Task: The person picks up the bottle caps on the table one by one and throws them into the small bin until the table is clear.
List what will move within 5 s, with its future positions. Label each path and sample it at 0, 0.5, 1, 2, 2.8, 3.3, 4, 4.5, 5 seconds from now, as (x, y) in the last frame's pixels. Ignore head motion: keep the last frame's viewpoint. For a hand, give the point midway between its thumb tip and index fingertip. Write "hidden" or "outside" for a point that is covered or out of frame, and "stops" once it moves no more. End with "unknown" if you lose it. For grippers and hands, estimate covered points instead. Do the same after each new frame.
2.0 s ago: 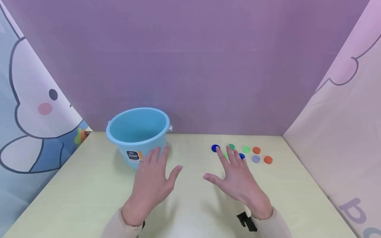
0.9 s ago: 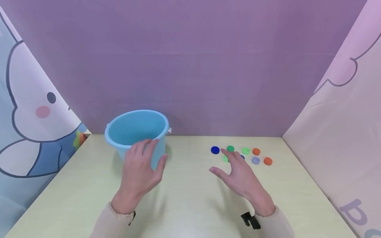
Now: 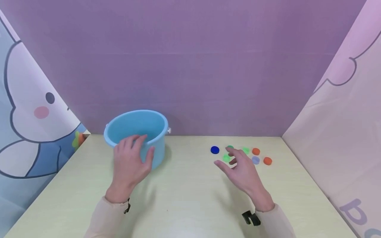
light blue plastic bucket: (137, 139) (137, 139) (137, 139) (138, 140) (140, 142) (143, 142) (145, 142) (147, 143) (148, 143)
left hand: (148, 143) (149, 143) (149, 144) (148, 147) (150, 150) (151, 151) (153, 152) stops
right hand: (220, 155) (220, 155) (221, 155) (225, 153) stops

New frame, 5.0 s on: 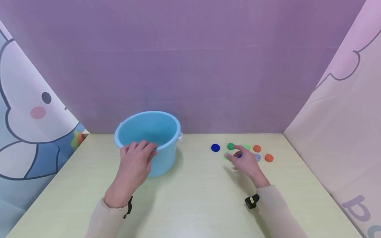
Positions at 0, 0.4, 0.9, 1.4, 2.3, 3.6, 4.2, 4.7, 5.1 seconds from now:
light blue plastic bucket: (148, 143) (150, 143) (152, 144) (156, 145) (158, 146) stops
light green bottle cap: (227, 155) (227, 155) (227, 155) (227, 155) (227, 155) (225, 157) (223, 158) (221, 158) (219, 156)
left hand: (156, 153) (158, 153) (160, 154) (163, 156) (165, 158) stops
right hand: (228, 151) (228, 152) (229, 154) (227, 155) (227, 155) (225, 158) (222, 159) (220, 158) (219, 157)

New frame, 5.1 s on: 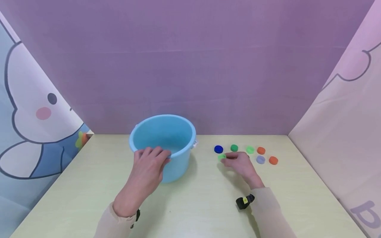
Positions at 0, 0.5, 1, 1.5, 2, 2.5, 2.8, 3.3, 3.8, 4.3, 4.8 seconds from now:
light blue plastic bucket: (163, 147) (163, 147) (165, 148) (166, 149) (168, 149) (169, 149) (170, 149) (172, 150) (174, 151) (176, 152) (178, 152)
light green bottle cap: (222, 157) (220, 154) (220, 151) (220, 147) (217, 145) (218, 141) (218, 141) (219, 139) stops
left hand: (169, 160) (169, 160) (170, 161) (172, 161) (173, 162) (174, 163) (175, 164) (177, 165) (178, 166) (180, 167) (181, 169)
right hand: (222, 158) (221, 154) (220, 152) (220, 148) (218, 145) (217, 143) (217, 142) (219, 141) stops

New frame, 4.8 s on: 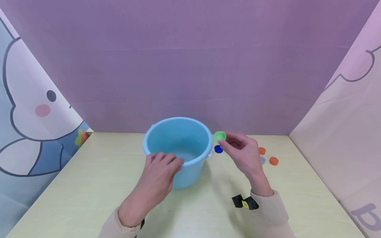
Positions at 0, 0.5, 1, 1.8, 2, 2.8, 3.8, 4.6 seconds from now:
light blue plastic bucket: (178, 152) (180, 153) (183, 154) (185, 156) stops
light green bottle cap: (220, 137) (218, 137) (218, 137) (213, 138) (211, 138) (205, 131) (200, 131) (181, 162)
left hand: (181, 169) (183, 170) (185, 172) (186, 176) stops
right hand: (220, 139) (218, 139) (218, 139) (214, 141) (211, 141) (205, 134) (200, 133) (203, 132)

